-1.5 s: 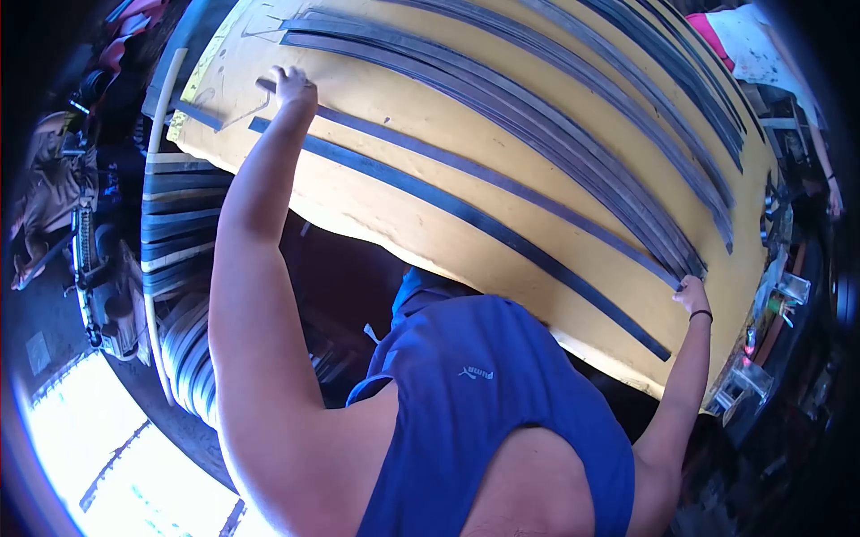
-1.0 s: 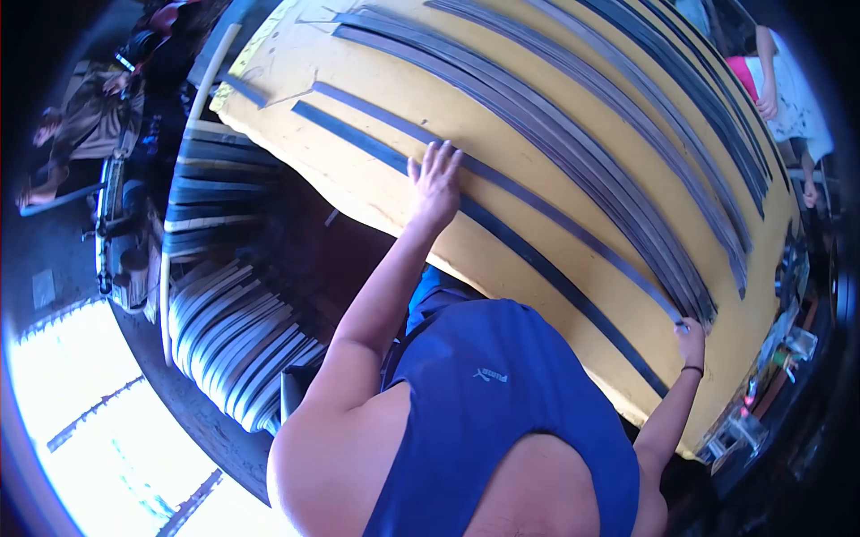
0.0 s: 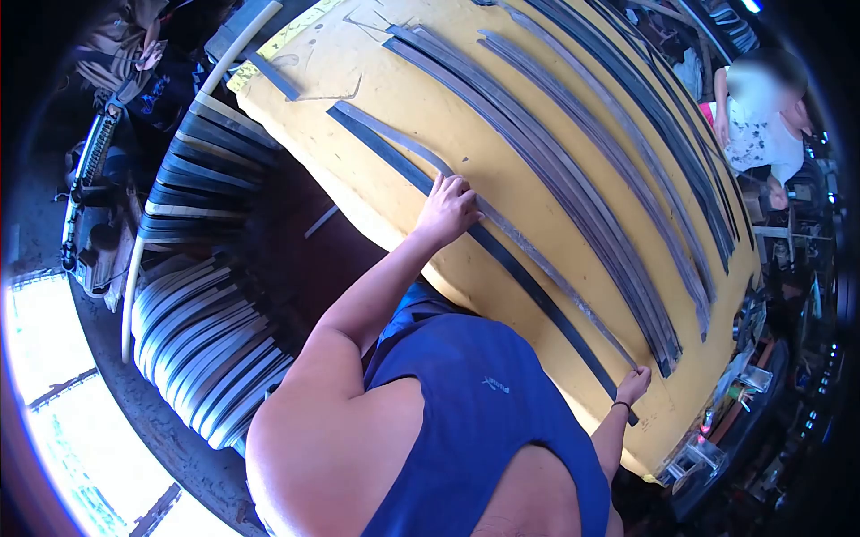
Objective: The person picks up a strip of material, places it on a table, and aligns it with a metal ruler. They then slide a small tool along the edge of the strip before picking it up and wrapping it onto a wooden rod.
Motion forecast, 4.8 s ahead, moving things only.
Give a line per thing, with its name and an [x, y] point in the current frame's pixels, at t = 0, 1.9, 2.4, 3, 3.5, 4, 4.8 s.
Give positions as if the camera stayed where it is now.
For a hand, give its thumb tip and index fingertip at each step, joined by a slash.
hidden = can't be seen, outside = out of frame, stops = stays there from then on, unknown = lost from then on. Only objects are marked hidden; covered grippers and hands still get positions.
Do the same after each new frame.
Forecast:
long gray-brown leather strip: [519, 240] [495, 208] [495, 208] [478, 190] [449, 158] [446, 157] [453, 165]

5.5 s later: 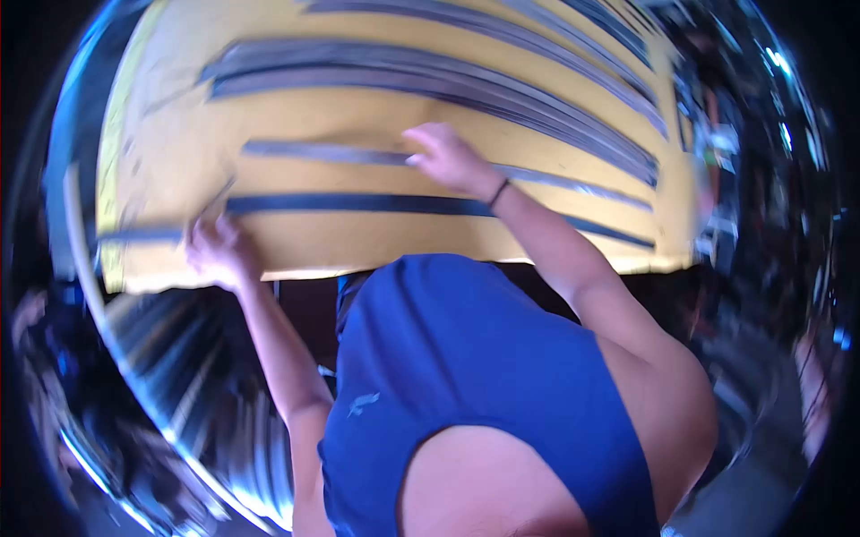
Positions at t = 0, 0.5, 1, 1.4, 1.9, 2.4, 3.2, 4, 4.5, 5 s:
long gray-brown leather strip: [464, 165] [500, 170] [429, 163] [356, 196] [340, 204] [345, 211] [349, 211] [369, 207] [363, 210] [362, 211]
left hand: [222, 219]/[203, 219] [241, 209]/[223, 202] [232, 215]/[222, 215] [213, 227]/[207, 226] [218, 223]/[210, 224] [221, 223]/[213, 222] [219, 223]/[214, 223] [201, 242]/[195, 246] stops
right hand: [414, 159]/[410, 135] [388, 178]/[386, 148] [284, 158]/[279, 151] [267, 195]/[261, 188] [265, 204]/[259, 199] stops

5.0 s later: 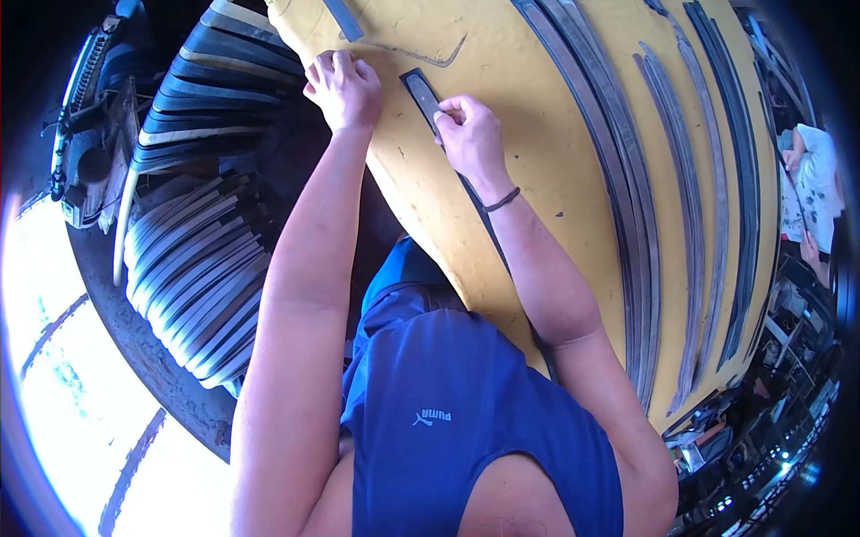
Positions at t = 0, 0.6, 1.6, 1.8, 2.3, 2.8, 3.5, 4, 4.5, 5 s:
long gray-brown leather strip: [482, 215] [484, 217] [490, 220] [491, 221] [507, 242] [503, 240] [504, 244] [508, 257] [530, 274] [519, 289]
right hand: [438, 114]/[440, 113] [436, 114]/[439, 114] [437, 115]/[441, 112] [435, 117]/[441, 114] [464, 167]/[466, 144] [464, 165]/[464, 149] [464, 162]/[466, 148] [466, 163]/[467, 149] [487, 224]/[495, 188] [492, 244]/[493, 211]

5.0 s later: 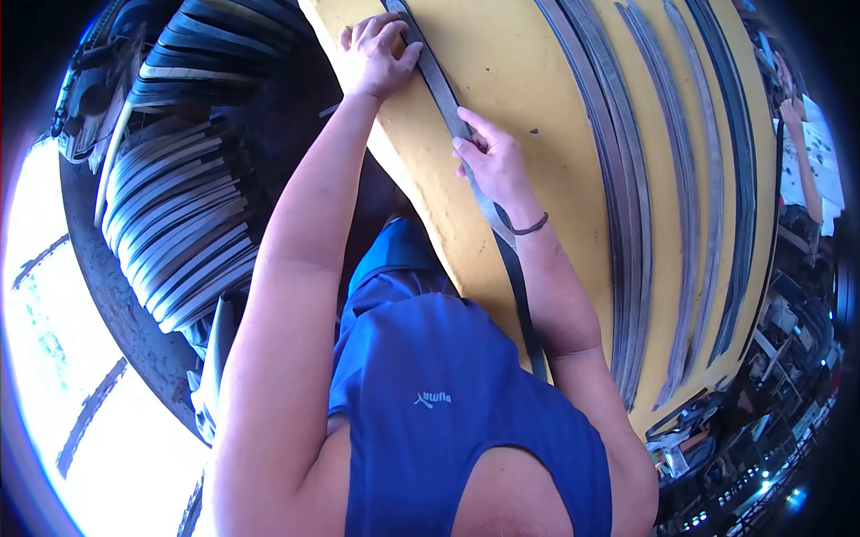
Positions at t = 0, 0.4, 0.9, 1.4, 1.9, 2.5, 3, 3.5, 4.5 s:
long gray-brown leather strip: [486, 205] [486, 202] [486, 202] [491, 205] [497, 213] [508, 244] [506, 239] [507, 241] [511, 226]
left hand: [417, 46]/[406, 29] [418, 44]/[406, 29] [418, 44]/[405, 28] [418, 45]/[406, 29] [459, 99]/[436, 65] [459, 100]/[435, 66] [460, 100]/[438, 66] [460, 100]/[437, 65] [478, 231]/[509, 189]
right hand: [455, 144]/[458, 114] [458, 142]/[460, 115] [458, 142]/[460, 116] [459, 141]/[460, 116] [462, 148]/[469, 120] [494, 222]/[494, 195] [493, 219]/[495, 195] stops

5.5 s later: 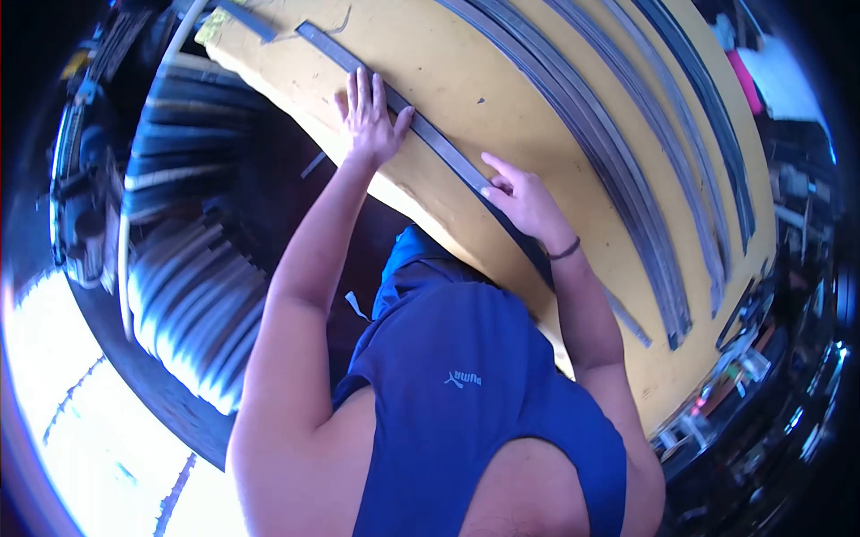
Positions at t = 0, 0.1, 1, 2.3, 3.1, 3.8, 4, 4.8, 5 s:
long gray-brown leather strip: [489, 188] [498, 202] [495, 207] [483, 188] [527, 240] stops
left hand: [410, 109]/[374, 74] [409, 108]/[373, 74] [403, 109]/[369, 76] [432, 176]/[449, 128] [452, 139]/[421, 110] stops
right hand: [486, 189]/[485, 156] [499, 206]/[492, 175] [495, 203]/[487, 185] [500, 201]/[490, 185] [541, 262]/[538, 228] [542, 265]/[535, 244] stops

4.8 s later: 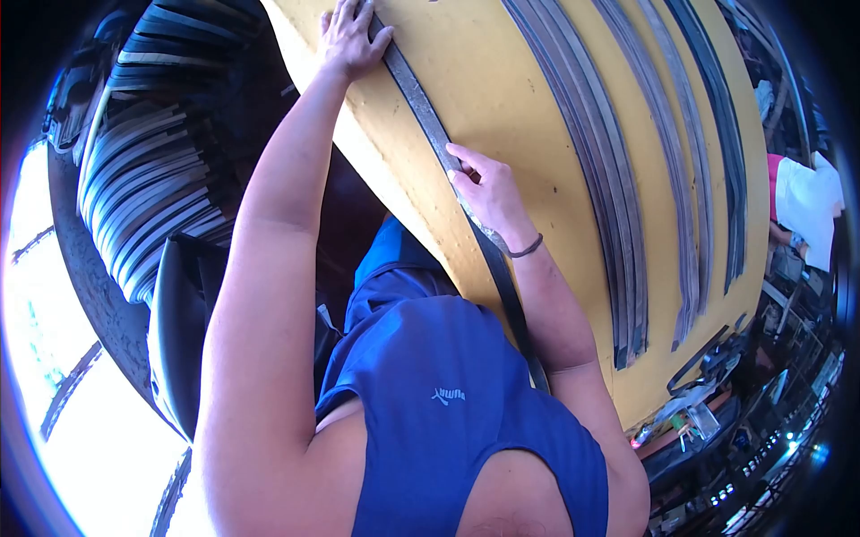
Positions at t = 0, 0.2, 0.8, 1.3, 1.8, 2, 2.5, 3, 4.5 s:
long gray-brown leather strip: [442, 148] [443, 148] [438, 134] [434, 126] [457, 168] [454, 164] [455, 163] [449, 145] [450, 141]
left hand: [387, 30]/outside [388, 28]/outside [412, 151]/[440, 99] [418, 69]/[398, 20] [423, 81]/[395, 39] [423, 80]/[395, 38] unknown
right hand: [456, 174]/[452, 149] [455, 175]/[452, 150] [460, 170]/[454, 147] [446, 157]/[444, 131] [486, 222]/[489, 188] [487, 221]/[485, 193] [484, 215]/[482, 193] [488, 214]/[483, 194] [491, 219]/[485, 201]

